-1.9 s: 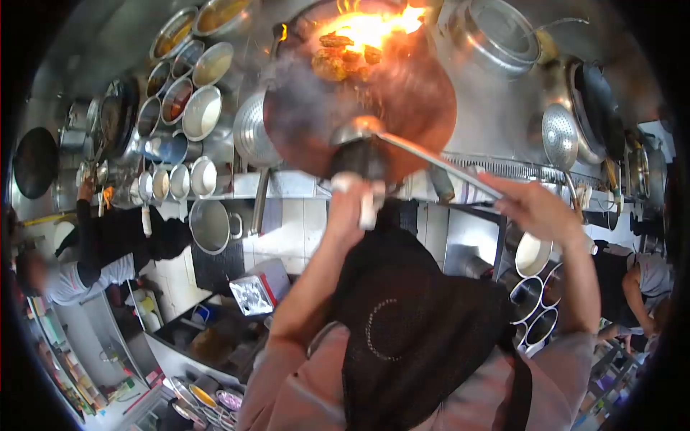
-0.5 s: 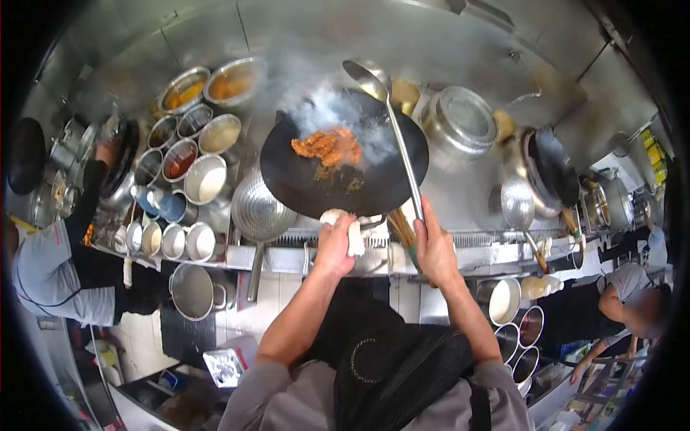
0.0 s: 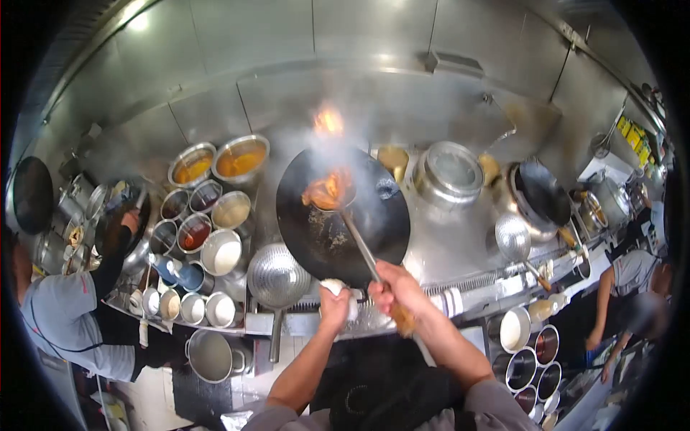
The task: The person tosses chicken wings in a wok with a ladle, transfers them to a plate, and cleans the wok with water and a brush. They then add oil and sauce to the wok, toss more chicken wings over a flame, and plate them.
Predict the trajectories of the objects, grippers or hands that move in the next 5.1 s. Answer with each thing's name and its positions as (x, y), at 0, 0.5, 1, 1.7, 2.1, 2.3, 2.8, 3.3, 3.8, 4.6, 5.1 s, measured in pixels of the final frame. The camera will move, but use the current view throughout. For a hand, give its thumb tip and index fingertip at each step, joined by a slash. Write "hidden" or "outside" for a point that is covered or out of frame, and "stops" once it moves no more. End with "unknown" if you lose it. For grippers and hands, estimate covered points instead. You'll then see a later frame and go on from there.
black wok: (343, 218) (343, 239) (343, 238) (364, 243) (359, 240) (351, 249) (350, 244) (346, 226) (361, 236) (363, 228) (357, 220)
long steel ladle with wooden grip: (361, 246) (388, 270) (399, 277) (405, 275) (409, 277) (409, 282) (402, 257) (405, 278) (398, 246) (404, 273) (401, 241)
white cloth: (342, 295) (345, 301) (335, 294) (353, 311) (349, 301) (350, 305) (349, 306) (333, 312) (343, 310) (340, 307) (343, 284)
glazed chicken wings: (328, 191) (355, 219) (365, 230) (365, 230) (369, 229) (370, 239) (364, 199) (366, 238) (362, 179) (359, 223) (361, 182)
left hand: (344, 287)/(337, 278) (351, 288)/(353, 288) (341, 283)/(343, 283) (359, 299)/(358, 296) (351, 287)/(352, 288) (353, 288)/(355, 289) (353, 293)/(354, 293) (338, 305)/(326, 293) (347, 303)/(341, 293) (346, 304)/(327, 288) (347, 273)/(347, 270)
right hand: (380, 262)/(369, 265) (405, 290)/(400, 283) (424, 300)/(417, 293) (432, 289)/(419, 290) (439, 299)/(425, 292) (442, 305)/(428, 298) (438, 298)/(427, 286) (434, 301)/(425, 291) (430, 293)/(419, 274) (443, 307)/(427, 290) (434, 283)/(422, 263)

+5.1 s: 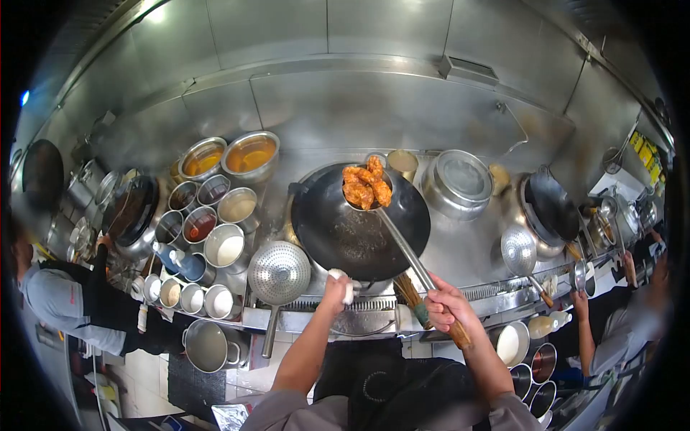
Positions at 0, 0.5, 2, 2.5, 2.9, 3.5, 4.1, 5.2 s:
black wok: (360, 222) (112, 355) stops
long steel ladle with wooden grip: (403, 246) (398, 253) outside hidden outside outside outside hidden
white cloth: (344, 286) (317, 304) outside outside outside outside outside outside
glazed chicken wings: (367, 183) (348, 211) hidden hidden outside stops
left hand: (348, 275)/(349, 271) (313, 290)/(312, 289) outside outside outside outside outside outside
right hand: (433, 291)/(423, 269) (432, 284)/(417, 269) outside unknown

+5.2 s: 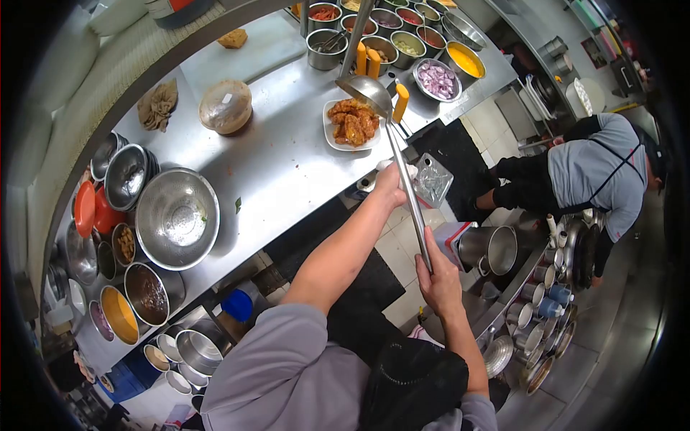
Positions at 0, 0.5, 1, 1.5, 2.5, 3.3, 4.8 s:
black wok: (585, 256) (585, 256) (585, 256) (585, 256) (585, 256) (585, 256) (478, 405)
long steel ladle with wooden grip: (403, 172) (404, 178) (424, 201) (497, 369) outside outside outside
white cloth: (399, 172) (399, 169) (407, 157) (442, 302) (470, 342) (479, 359) (479, 359)
left hand: (405, 154)/(409, 159) (403, 152)/(407, 155) (401, 145)/(407, 155) (450, 296)/(450, 292) (468, 341)/(472, 335) (491, 385)/(498, 380) (469, 397)/(472, 399)
right hand: (419, 254)/(429, 222) (424, 262)/(432, 230) (428, 259)/(440, 230) (468, 382)/(478, 378) outside outside outside

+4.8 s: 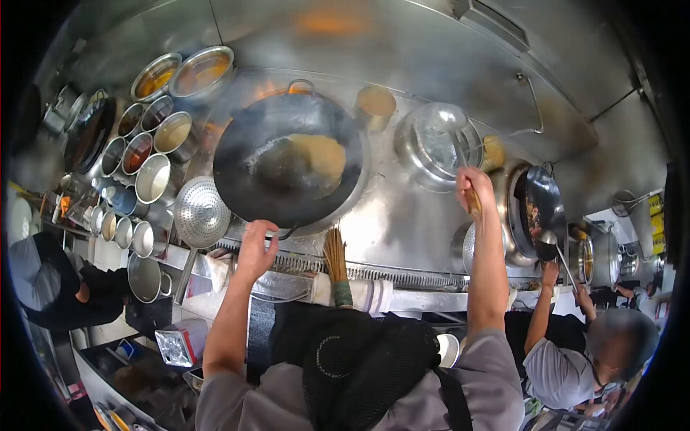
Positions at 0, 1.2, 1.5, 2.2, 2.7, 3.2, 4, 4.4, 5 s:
long steel ladle with wooden grip: (463, 159) (463, 127) (456, 176) (459, 153) (457, 183) (394, 188) (443, 181) (439, 158) (456, 173)
left hand: (272, 235)/(272, 227) (288, 236)/(282, 226) (289, 236)/(284, 227) (291, 236)/(284, 227) (290, 229)/(283, 222) (320, 152)/(312, 150) (407, 161)/(405, 144) (468, 139)/(458, 142) (375, 175)/(366, 176)
right hand: (462, 167)/(465, 171) (456, 145)/(458, 143) (448, 190)/(452, 186) (450, 177)/(458, 166) (466, 203)/(467, 201) (414, 237)/(415, 214) (431, 217)/(430, 205) (423, 179)/(423, 175) (443, 199)/(455, 189)

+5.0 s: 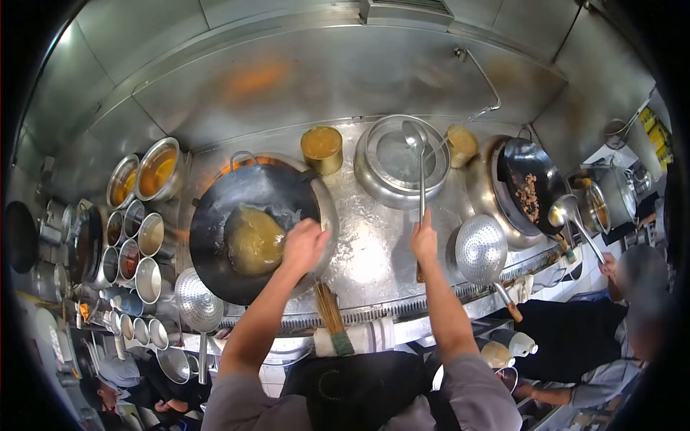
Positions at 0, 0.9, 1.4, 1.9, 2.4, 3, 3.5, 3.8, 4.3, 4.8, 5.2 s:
long steel ladle with wooden grip: (422, 189) (334, 251) (227, 290) (168, 302) (165, 295) (161, 290) (194, 290) (220, 273) (224, 292) (221, 284) (221, 278)
bamboo wok brush: (332, 319) (332, 319) (336, 316) (341, 312) (248, 246) (249, 251) (251, 243) (217, 289) (235, 252) (267, 201) (281, 184)
left hand: (327, 231)/(320, 234) (265, 313)/(262, 311) (232, 347)/(219, 330) (143, 314)/(139, 308) (145, 315)/(140, 313) (139, 304)/(134, 303) (183, 322)/(174, 312) (208, 328)/(214, 321) (216, 338)/(226, 337) (217, 338)/(210, 324) (218, 350)/(218, 339)
right hand: (416, 221)/(426, 205) (329, 285)/(312, 283) (229, 306)/(229, 300) (332, 333)/(348, 316) (255, 269)/(262, 248) (246, 267)/(253, 246) (250, 258)/(255, 237) (234, 311)/(220, 288) (257, 278)/(248, 255) (280, 226)/(279, 198) (314, 198)/(288, 171)

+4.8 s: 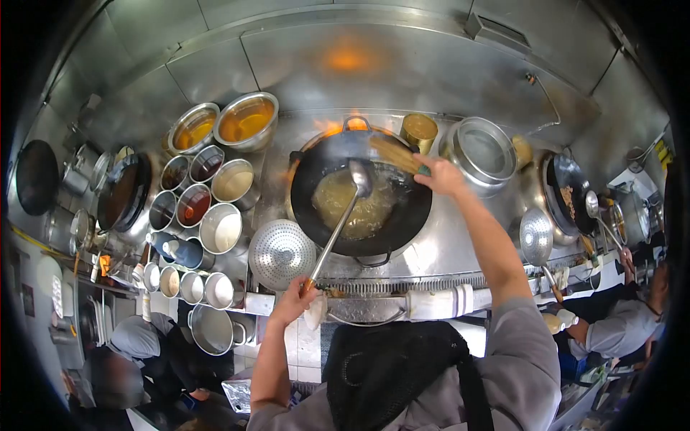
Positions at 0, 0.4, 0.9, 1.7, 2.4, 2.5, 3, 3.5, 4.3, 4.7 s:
long steel ladle with wooden grip: (337, 231) (343, 222) (340, 221) (339, 245) (350, 212) (350, 202) (385, 214) (429, 258) (447, 266) (447, 266)
bamboo wok brush: (400, 157) (423, 143) (432, 152) (417, 168) (457, 111) (448, 114) (488, 184) (537, 198) (398, 237) (346, 207)
left hand: (319, 290)/(309, 276) (321, 303)/(320, 292) (317, 298)/(309, 283) (306, 292)/(300, 280) (325, 305)/(326, 292) (323, 299)/(326, 286) (339, 300)/(332, 278) (378, 330)/(379, 312) (346, 317)/(341, 309) (320, 310)/(304, 297)
right hand: (418, 178)/(418, 155) (456, 158)/(440, 132) (463, 181)/(452, 150) (440, 196)/(440, 166) (479, 145)/(479, 111) (472, 154)/(471, 118) (507, 199)/(506, 166) (560, 214)/(564, 186) (428, 244)/(421, 223) (363, 225)/(363, 207)

